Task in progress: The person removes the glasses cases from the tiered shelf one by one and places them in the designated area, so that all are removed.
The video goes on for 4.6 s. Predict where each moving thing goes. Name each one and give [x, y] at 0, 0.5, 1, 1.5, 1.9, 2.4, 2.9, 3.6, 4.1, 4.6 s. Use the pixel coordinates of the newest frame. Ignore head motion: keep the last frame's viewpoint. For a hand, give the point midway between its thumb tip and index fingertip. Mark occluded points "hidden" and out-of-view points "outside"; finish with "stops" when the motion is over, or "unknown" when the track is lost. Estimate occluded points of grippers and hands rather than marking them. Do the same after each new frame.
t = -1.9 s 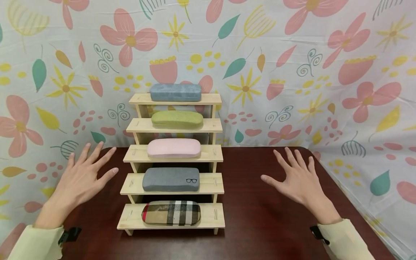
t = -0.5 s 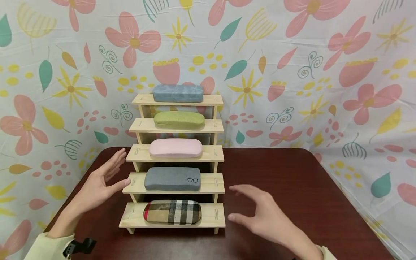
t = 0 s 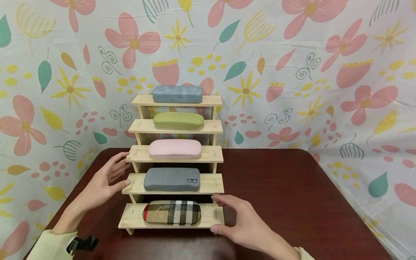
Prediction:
plaid glasses case: [172, 213] [172, 213] [172, 213] [172, 213] [173, 213] [173, 213] [174, 213] [175, 213] [180, 216] [192, 210]
right hand: [217, 213] [206, 214] [199, 213] [198, 213] [198, 211] [196, 213] [197, 213] [197, 214] [201, 215] [215, 208]

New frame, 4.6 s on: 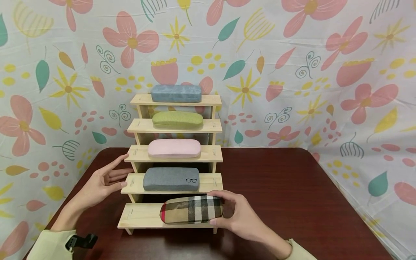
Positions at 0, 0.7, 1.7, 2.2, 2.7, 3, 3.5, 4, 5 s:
plaid glasses case: [192, 209] [222, 191] [253, 169] [249, 166] [246, 165] [244, 164] [244, 162] [244, 162] [247, 161]
right hand: [214, 208] [245, 191] [274, 170] [268, 165] [263, 162] [261, 162] [260, 160] [260, 160] [264, 159]

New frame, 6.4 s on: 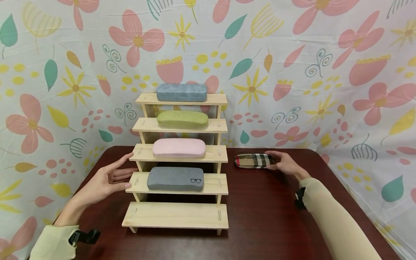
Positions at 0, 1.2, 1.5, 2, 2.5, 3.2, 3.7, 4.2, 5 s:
right hand: [272, 160] [282, 168] [277, 179] [259, 194] [240, 196] [213, 187] [204, 179] stops

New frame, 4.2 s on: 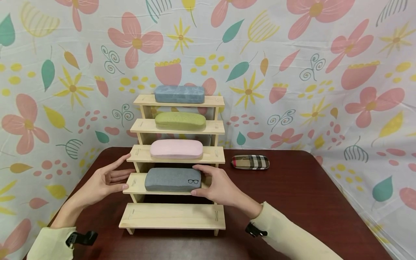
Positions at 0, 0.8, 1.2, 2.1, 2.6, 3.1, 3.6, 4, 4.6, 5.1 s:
gray glasses case with glasses logo: [174, 180] [177, 182] [177, 182] [181, 183] [188, 186] [202, 182] [223, 175] [243, 170] [262, 166] [260, 171]
right hand: [198, 179] [201, 180] [200, 181] [203, 181] [211, 183] [225, 180] [247, 173] [267, 169] [286, 168] [282, 171]

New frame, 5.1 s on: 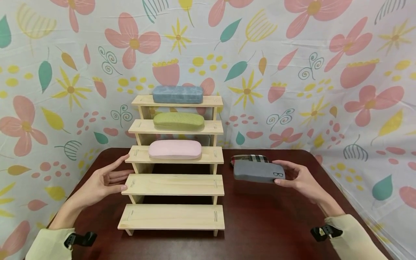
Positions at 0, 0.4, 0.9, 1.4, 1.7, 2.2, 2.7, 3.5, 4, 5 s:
right hand: [281, 171] [275, 172] [272, 172] [272, 172] [272, 172] [273, 173] [272, 172] [272, 172] [272, 172] [263, 173]

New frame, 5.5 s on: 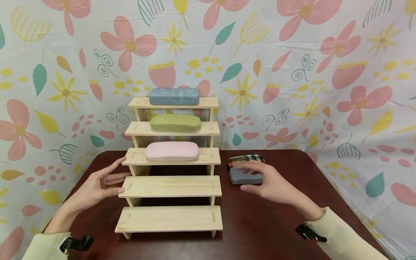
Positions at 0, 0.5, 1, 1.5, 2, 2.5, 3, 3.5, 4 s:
right hand: [245, 177] [229, 173] [215, 164] [205, 155] [200, 151] [196, 149] [194, 150] stops

